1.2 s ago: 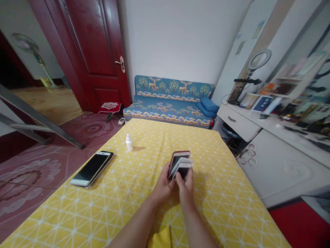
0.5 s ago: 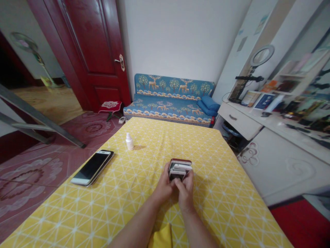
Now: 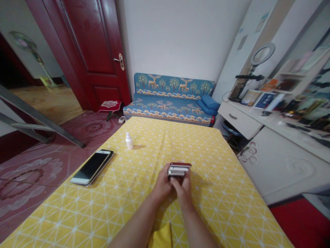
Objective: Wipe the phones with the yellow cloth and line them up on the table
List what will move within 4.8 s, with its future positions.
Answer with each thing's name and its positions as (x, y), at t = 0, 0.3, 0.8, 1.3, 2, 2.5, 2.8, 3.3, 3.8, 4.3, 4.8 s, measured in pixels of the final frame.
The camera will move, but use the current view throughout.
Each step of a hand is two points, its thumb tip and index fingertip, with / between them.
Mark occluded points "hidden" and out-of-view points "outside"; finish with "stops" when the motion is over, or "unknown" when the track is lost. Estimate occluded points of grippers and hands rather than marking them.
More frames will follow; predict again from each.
small white phone: (176, 174) (173, 172) (123, 173) (119, 173) (116, 170) (119, 172) (133, 178) (146, 181) (166, 178) (165, 171) (174, 186)
medium white phone: (178, 169) (175, 163) (117, 176) (114, 173) (113, 169) (104, 179) stops
large phone in red-brown case: (180, 166) (176, 158) (120, 176) (117, 173) (116, 170) (107, 181) stops
yellow cloth: (161, 237) (161, 237) (161, 237) (161, 237) (161, 237) (161, 237) (161, 237) outside (189, 170) (166, 178) (179, 170)
left hand: (180, 179)/(179, 167) (177, 175)/(175, 164) (128, 171)/(128, 169) (126, 179)/(117, 163) (116, 177)/(112, 161) (118, 182)/(113, 169) (127, 188)/(123, 176) (152, 192)/(141, 180) (167, 179)/(169, 174) (164, 178)/(167, 177) (169, 184)/(179, 184)
right hand: (172, 176)/(181, 163) (175, 173)/(181, 162) (172, 172)/(179, 162) (173, 172)/(179, 162) (173, 171)/(178, 162) (173, 171)/(177, 163) (170, 173)/(170, 167) outside (191, 173)/(192, 173) (168, 190)/(161, 187) (181, 178)/(177, 170)

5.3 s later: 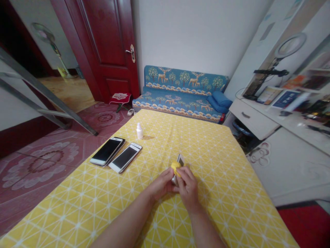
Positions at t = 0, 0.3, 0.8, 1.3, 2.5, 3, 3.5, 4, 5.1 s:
small white phone: (178, 169) (171, 162) (171, 161) (182, 179) (177, 171) (165, 162) (165, 163) hidden (172, 164)
yellow cloth: (176, 167) (172, 169) (175, 168) (190, 164) (187, 168) (176, 177) (171, 172) (178, 170) (167, 196)
left hand: (174, 170)/(180, 173) (170, 165)/(174, 158) (168, 163)/(173, 157) (180, 181)/(186, 173) (176, 171)/(179, 170) (169, 166)/(167, 163) (163, 160)/(171, 164) unknown
right hand: (179, 175)/(173, 171) (175, 177)/(169, 172) (178, 175)/(173, 171) (194, 168)/(189, 165) (187, 169)/(186, 167) (175, 174)/(176, 175) (170, 177)/(167, 174) (178, 174)/(174, 166) (170, 174)/(170, 166)

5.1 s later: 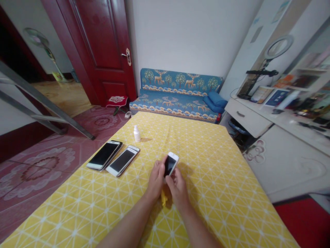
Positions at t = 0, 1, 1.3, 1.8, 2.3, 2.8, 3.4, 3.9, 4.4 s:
small white phone: (170, 165) (206, 149) (201, 145) (202, 145) (202, 145) (202, 145) (202, 145) (201, 144) (200, 144)
medium white phone: (123, 160) (123, 160) (123, 160) (123, 160) (125, 158) (143, 160) (156, 168) (158, 166) (157, 164)
yellow cloth: (164, 197) (167, 192) (167, 191) (161, 189) stops
left hand: (162, 164)/(167, 157) (172, 169)/(176, 167) (173, 169)/(176, 168) (159, 162)/(161, 156) (130, 163)/(123, 151) (151, 158)/(142, 152) (153, 159)/(162, 158) (155, 159)/(163, 158) (152, 157)/(161, 155)
right hand: (168, 175)/(168, 167) (201, 153)/(207, 148) (198, 149)/(203, 143) (192, 156)/(205, 153) (187, 165)/(197, 158) (187, 166)/(194, 159) (194, 154)/(202, 146) (192, 152)/(197, 145) (183, 161)/(186, 154)

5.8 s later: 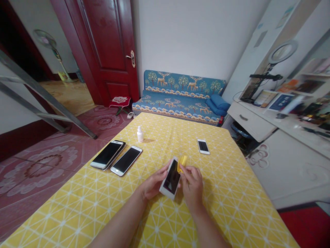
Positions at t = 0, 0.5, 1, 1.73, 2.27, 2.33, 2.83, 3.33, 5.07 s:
medium white phone: (172, 178) (173, 186) (167, 166) (172, 185) (173, 180) (173, 180) (170, 174) (162, 167) (154, 163)
yellow cloth: (182, 164) (173, 170) (168, 176) (183, 165) (187, 171) (187, 171) (174, 174) (160, 178) (162, 208)
left hand: (168, 172)/(175, 162) (172, 179)/(178, 177) (166, 170)/(164, 156) (173, 178)/(178, 170) (171, 174)/(176, 173) (171, 174)/(176, 173) (168, 168)/(170, 167) (158, 162)/(173, 164) (152, 159)/(158, 156)
right hand: (183, 173)/(179, 165) (175, 182)/(170, 174) (173, 190)/(166, 184) (185, 176)/(179, 170) (191, 172)/(189, 170) (190, 172)/(189, 169) (173, 185)/(172, 177) (159, 191)/(155, 182) (165, 188)/(164, 198)

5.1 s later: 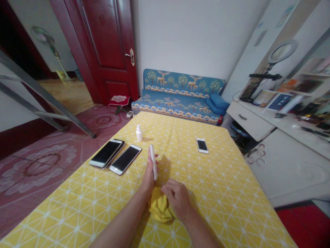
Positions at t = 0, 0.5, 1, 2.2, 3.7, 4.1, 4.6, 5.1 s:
medium white phone: (153, 162) (198, 155) (214, 148) (209, 148) stops
large phone in red-brown case: (126, 159) (126, 159) (126, 159) (125, 160) (172, 176) (171, 172) (174, 175) (177, 193)
yellow cloth: (160, 206) (159, 210) (159, 210) (158, 206) (189, 170) (185, 170) (165, 179) (182, 170)
left hand: (151, 158)/(157, 155) (170, 170)/(168, 157) (171, 170)/(171, 160) (139, 157)/(138, 148) (162, 169)/(173, 169) (163, 167)/(170, 166) (168, 169)/(174, 176) (176, 188)/(183, 174)
right hand: (164, 187)/(163, 196) (200, 165)/(199, 163) (218, 150)/(221, 150) (155, 203)/(156, 184) (192, 172)/(190, 169) (187, 174)/(187, 167) (171, 190)/(165, 179) (188, 176)/(182, 165)

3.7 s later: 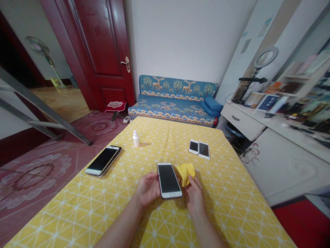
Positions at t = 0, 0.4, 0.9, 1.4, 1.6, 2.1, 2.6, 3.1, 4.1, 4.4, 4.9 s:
large phone in red-brown case: (169, 180) (168, 175) (170, 178) (173, 197) (173, 193) (167, 173) (162, 168) (170, 181) (165, 180) (168, 188) (161, 176)
yellow cloth: (186, 173) (182, 173) (162, 183) (178, 173) (184, 172) (169, 179) (169, 177) (179, 176) (190, 176) (189, 176) (158, 187)
left hand: (159, 174)/(170, 173) (160, 171)/(167, 170) (165, 173)/(172, 179) (173, 191)/(180, 177) (170, 193)/(180, 175) (164, 174)/(164, 160) (157, 168)/(159, 158) (167, 174)/(170, 167) (158, 176)/(178, 179) (166, 177)/(184, 183) (157, 170)/(172, 171)
right hand: (188, 174)/(187, 171) (184, 177)/(183, 170) (169, 194)/(162, 183) (184, 179)/(179, 168) (190, 178)/(185, 165) (173, 188)/(167, 176) (175, 187)/(168, 177) (184, 183)/(179, 174) (194, 175)/(192, 172) (191, 175)/(188, 172) (160, 198)/(151, 196)

